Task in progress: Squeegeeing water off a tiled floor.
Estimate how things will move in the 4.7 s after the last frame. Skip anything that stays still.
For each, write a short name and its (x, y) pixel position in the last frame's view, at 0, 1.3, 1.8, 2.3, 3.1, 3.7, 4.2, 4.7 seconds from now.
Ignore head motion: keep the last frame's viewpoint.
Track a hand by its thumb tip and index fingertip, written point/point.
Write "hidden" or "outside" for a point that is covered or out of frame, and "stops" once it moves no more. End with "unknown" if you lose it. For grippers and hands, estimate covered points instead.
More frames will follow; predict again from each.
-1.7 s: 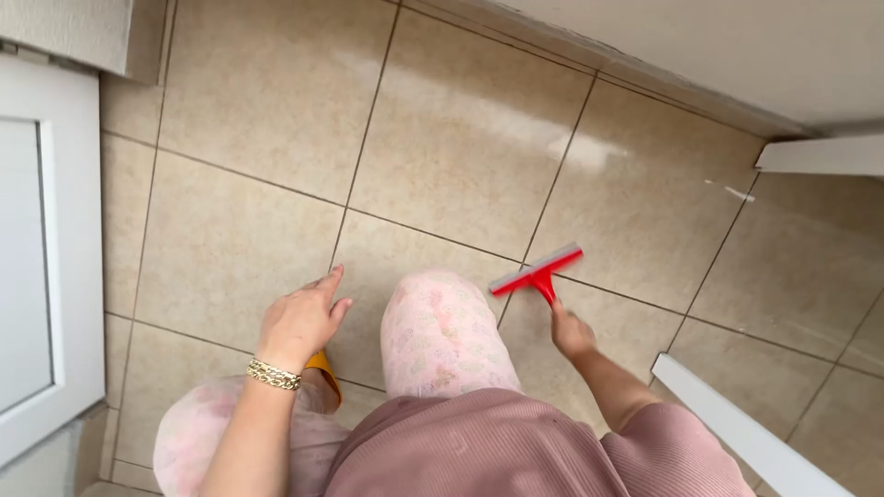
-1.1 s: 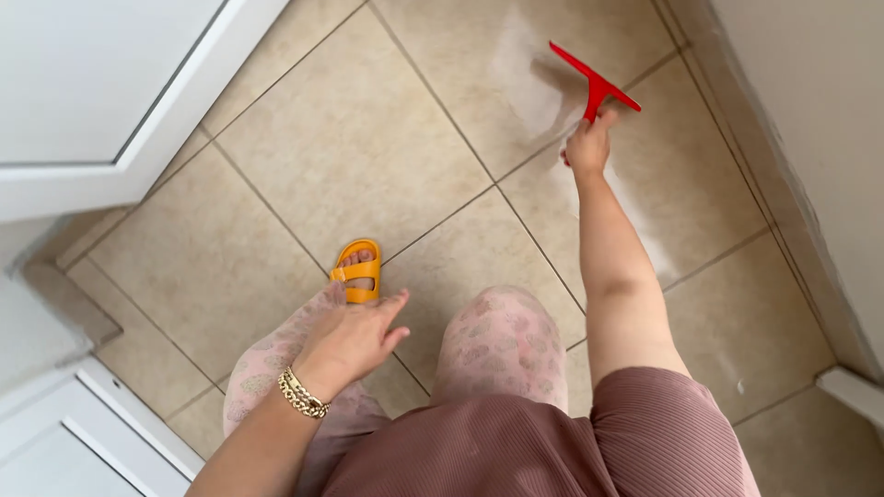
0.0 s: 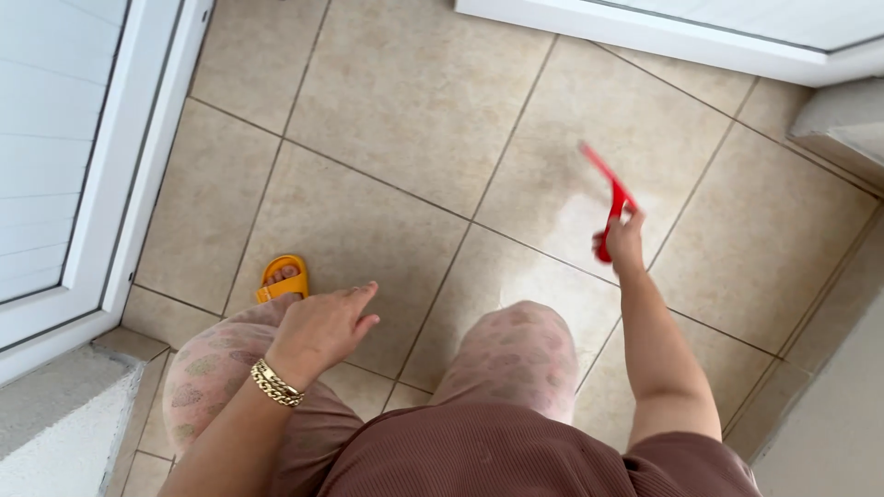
red hand squeegee: (617, 196) outside (291, 92) (263, 138) (255, 93) (143, 278) (252, 282) (339, 133)
left hand: (375, 319)/(373, 286) (222, 230)/(231, 240) (220, 282)/(232, 286) (226, 331)/(237, 327) unknown
right hand: (615, 221)/(625, 209) outside (287, 109)/(299, 97) (254, 163)/(268, 148) (252, 110)/(267, 96) (167, 292)/(166, 277) (276, 295)/(279, 284) (328, 158)/(346, 136)

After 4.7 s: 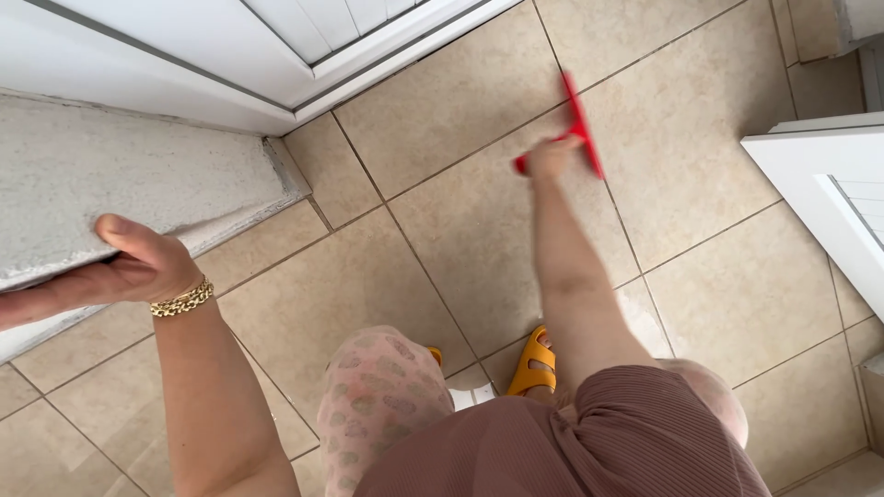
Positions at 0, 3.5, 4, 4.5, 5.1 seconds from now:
red hand squeegee: (576, 131) (621, 318) (496, 436) (543, 295) (480, 271)
right hand: (548, 142)/(577, 137) (592, 318)/(606, 319) (478, 451)/(493, 445) (518, 300)/(534, 300) (462, 299)/(474, 293)

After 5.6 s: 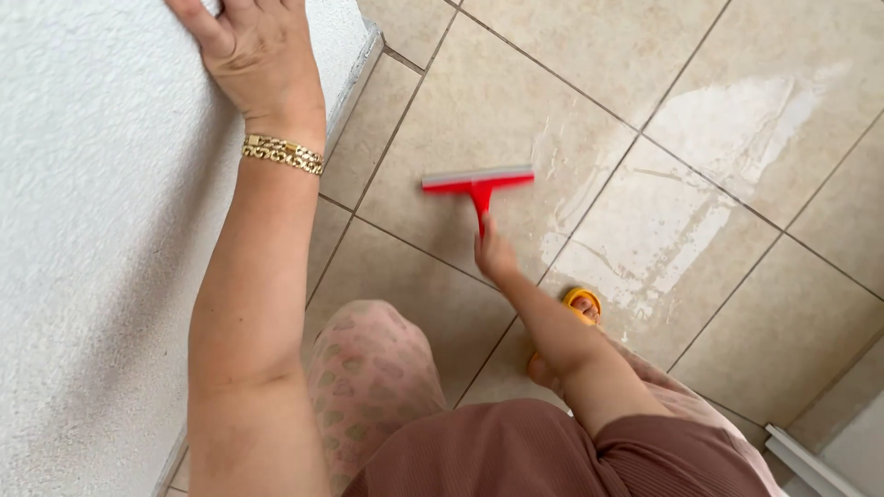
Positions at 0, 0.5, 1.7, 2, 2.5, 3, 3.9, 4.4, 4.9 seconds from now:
red hand squeegee: (479, 189) (494, 102) (578, 145) (488, 338) (628, 218) (673, 152) (748, 223) (816, 256) (674, 215)
left hand: (220, 25)/(237, 8) (254, 158)/(261, 118) (241, 167)/(241, 97) (244, 155)/(259, 110) (246, 148)/(257, 99) (195, 148)/(194, 161) (185, 160)/(183, 181) unknown
right hand: (478, 231)/(491, 210) (483, 137)/(496, 122) (557, 187)/(572, 176) (484, 367)/(493, 352) (612, 252)/(628, 236) (660, 173)/(668, 167) (774, 214)/(775, 211) (813, 259)/(804, 253) (643, 246)/(654, 243)

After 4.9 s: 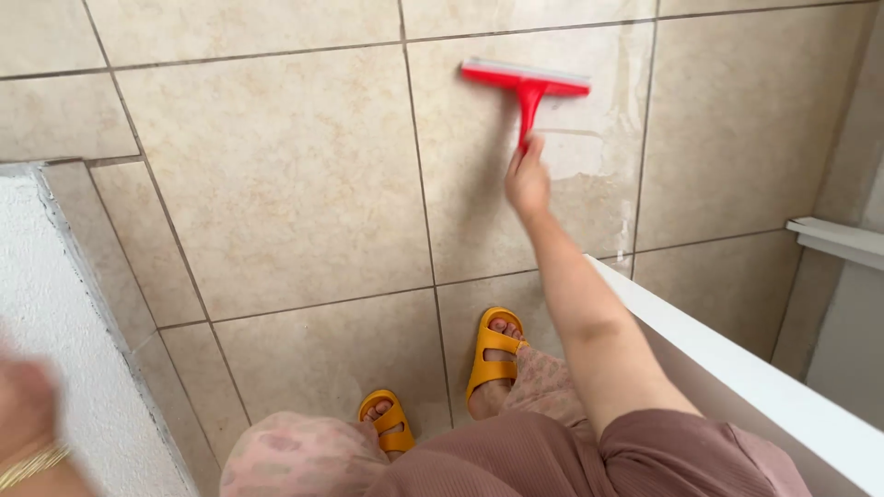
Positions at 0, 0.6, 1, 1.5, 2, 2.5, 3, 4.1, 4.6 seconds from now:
red hand squeegee: (529, 88) (685, 101) (623, 77) (485, 302) (485, 233) (516, 365) (488, 330) (518, 287) (691, 324)
right hand: (520, 144)/(530, 132) (654, 130)/(659, 126) (596, 116)/(610, 107) (478, 340)/(492, 323) (483, 285)/(493, 269) (531, 414)/(533, 393) (523, 372)/(512, 349) (534, 335)/(532, 313) (673, 375)/(683, 361)

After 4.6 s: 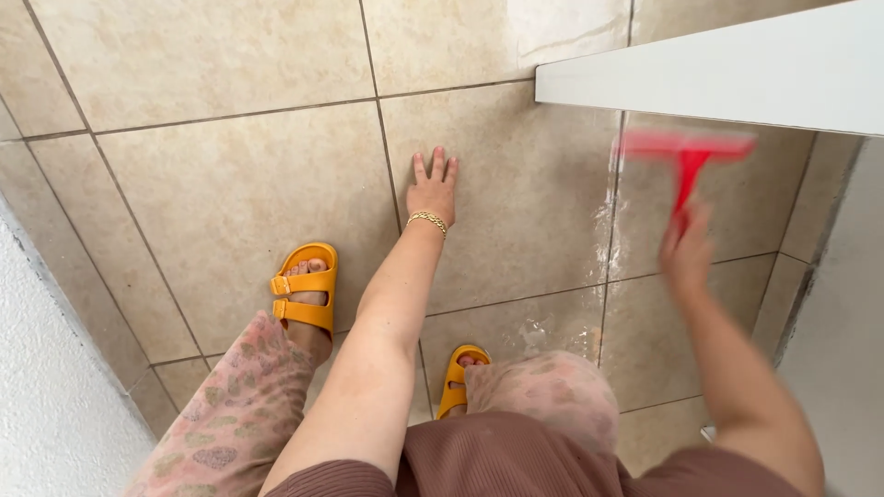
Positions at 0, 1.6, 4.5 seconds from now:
red hand squeegee: (691, 155) (614, 174) hidden
left hand: (434, 206)/(452, 161) (447, 201)/(460, 163) (552, 426)/(570, 365)
right hand: (669, 223)/(681, 204) (616, 228)/(628, 211) unknown

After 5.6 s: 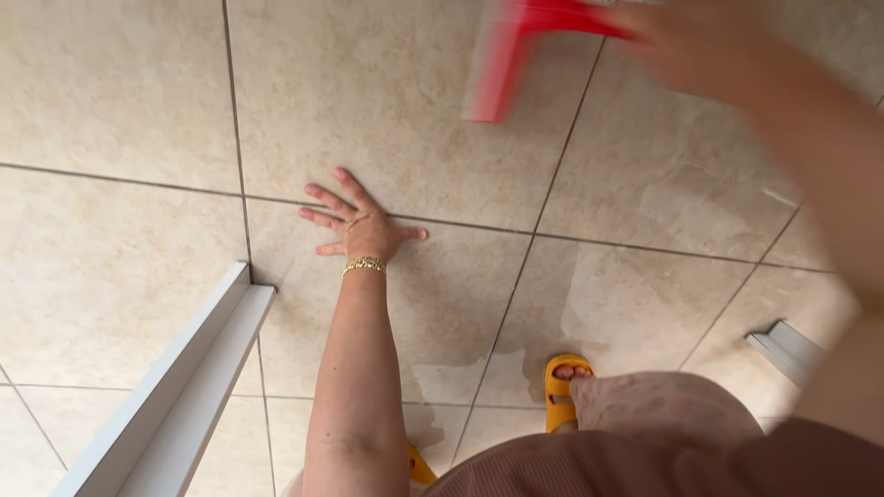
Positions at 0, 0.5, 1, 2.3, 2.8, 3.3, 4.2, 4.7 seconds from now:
red hand squeegee: (532, 17) (684, 47) outside (777, 158) (512, 187) (654, 295) (242, 170) outside
left hand: (429, 236)/(332, 170) (426, 242)/(328, 176) (428, 244)/(330, 179) (429, 243)/(330, 179) (416, 258)/(321, 203) (415, 245)/(389, 239) outside outside

